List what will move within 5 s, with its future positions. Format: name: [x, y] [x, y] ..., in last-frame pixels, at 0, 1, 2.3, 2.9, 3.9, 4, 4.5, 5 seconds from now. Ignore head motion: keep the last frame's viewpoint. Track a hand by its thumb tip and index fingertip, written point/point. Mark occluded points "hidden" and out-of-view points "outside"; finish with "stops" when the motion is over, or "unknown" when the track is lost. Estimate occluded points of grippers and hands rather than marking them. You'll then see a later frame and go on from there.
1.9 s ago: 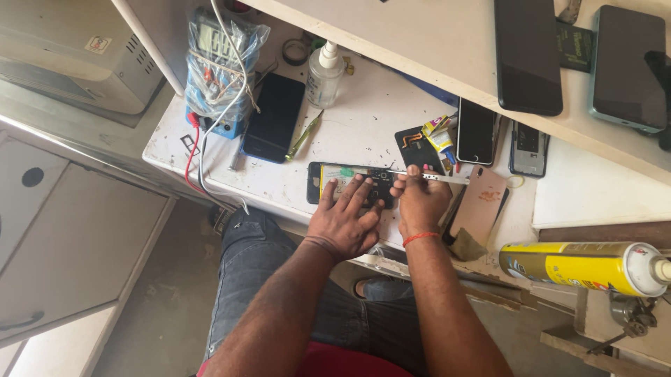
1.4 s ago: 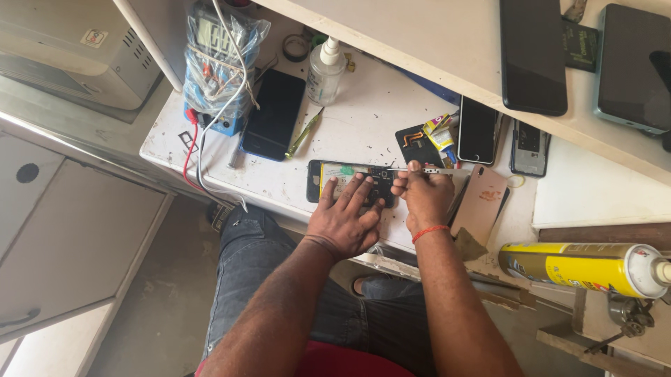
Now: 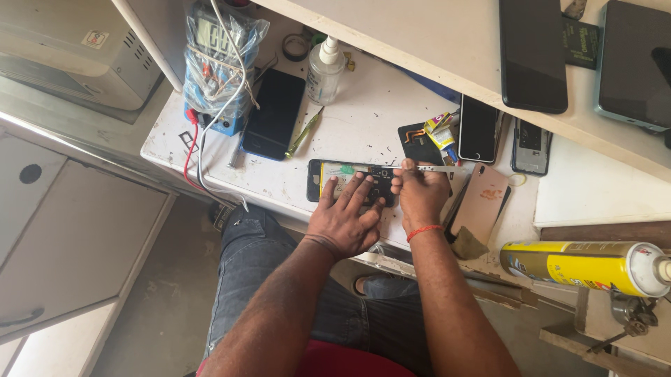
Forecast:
metal tweezers: [426, 169] [418, 169] [433, 179] [418, 213] [418, 208] [416, 204] [406, 196] [430, 199]
left hand: [375, 226]/[380, 201] [375, 226]/[380, 201] [374, 226]/[379, 199] [367, 206]/[365, 185] [363, 186]/[362, 172] stops
right hand: [404, 161]/[403, 165] [396, 162]/[393, 164] [414, 164]/[409, 164] [402, 204]/[406, 194] [411, 193]/[411, 189] [404, 196]/[405, 190] [396, 192]/[403, 194] [426, 183]/[432, 184]

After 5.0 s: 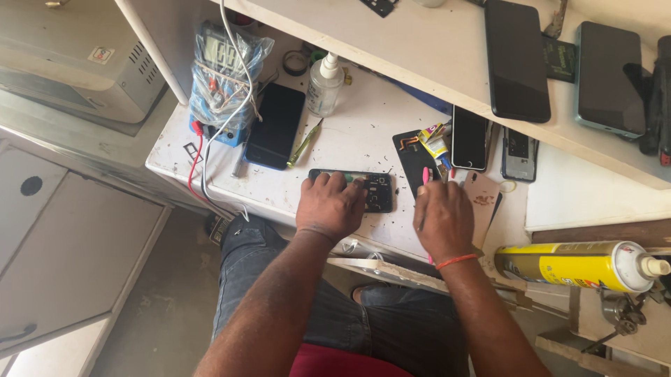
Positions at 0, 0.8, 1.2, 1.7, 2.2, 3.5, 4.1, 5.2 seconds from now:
metal tweezers: [426, 206] [405, 206] [418, 213] [404, 201] [404, 184] [405, 184] [411, 184] [388, 214]
right hand: [422, 191]/[427, 192] [402, 190]/[408, 193] [404, 201]/[409, 199] [394, 191]/[395, 191] [394, 178]/[395, 179] [394, 175]/[394, 175] [391, 179]/[401, 180] [370, 205]/[387, 190]

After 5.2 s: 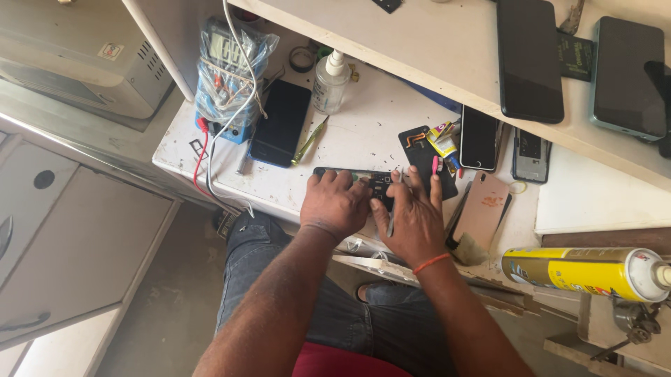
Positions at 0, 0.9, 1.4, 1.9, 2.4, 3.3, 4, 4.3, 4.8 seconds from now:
metal tweezers: [393, 214] [392, 222] [399, 257] [402, 231] [382, 253] [393, 256] [405, 201] stops
left hand: [366, 197]/[364, 185] [365, 193]/[364, 182] [366, 193]/[364, 181] [365, 194]/[364, 181] [366, 194]/[365, 182] [373, 199]/[364, 184] [371, 199]/[364, 178] [370, 198]/[362, 174] [370, 199]/[360, 172]
right hand: [375, 204]/[393, 189] [373, 220]/[389, 204] [379, 242]/[396, 231] [386, 219]/[396, 210] [372, 237]/[378, 233] [379, 242]/[389, 235] [392, 192]/[398, 188] [402, 187]/[404, 184] [396, 190]/[397, 186]

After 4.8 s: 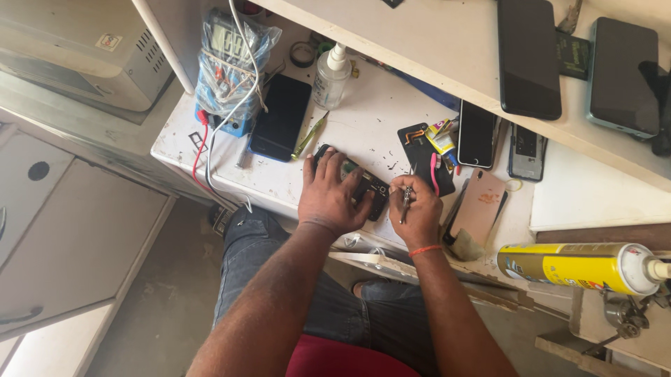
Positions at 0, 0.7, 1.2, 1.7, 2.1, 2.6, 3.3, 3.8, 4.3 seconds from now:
metal tweezers: [407, 198] [407, 210] [405, 211] [392, 213] [411, 209] [407, 210] [393, 204] [419, 212] [439, 239]
right hand: [394, 187]/[395, 183] [394, 202]/[397, 193] [390, 198]/[392, 195] [387, 198]/[393, 199] [405, 195]/[409, 195] [394, 199]/[394, 190] [386, 195]/[395, 192] [407, 201]/[416, 197] [423, 208]/[416, 210]

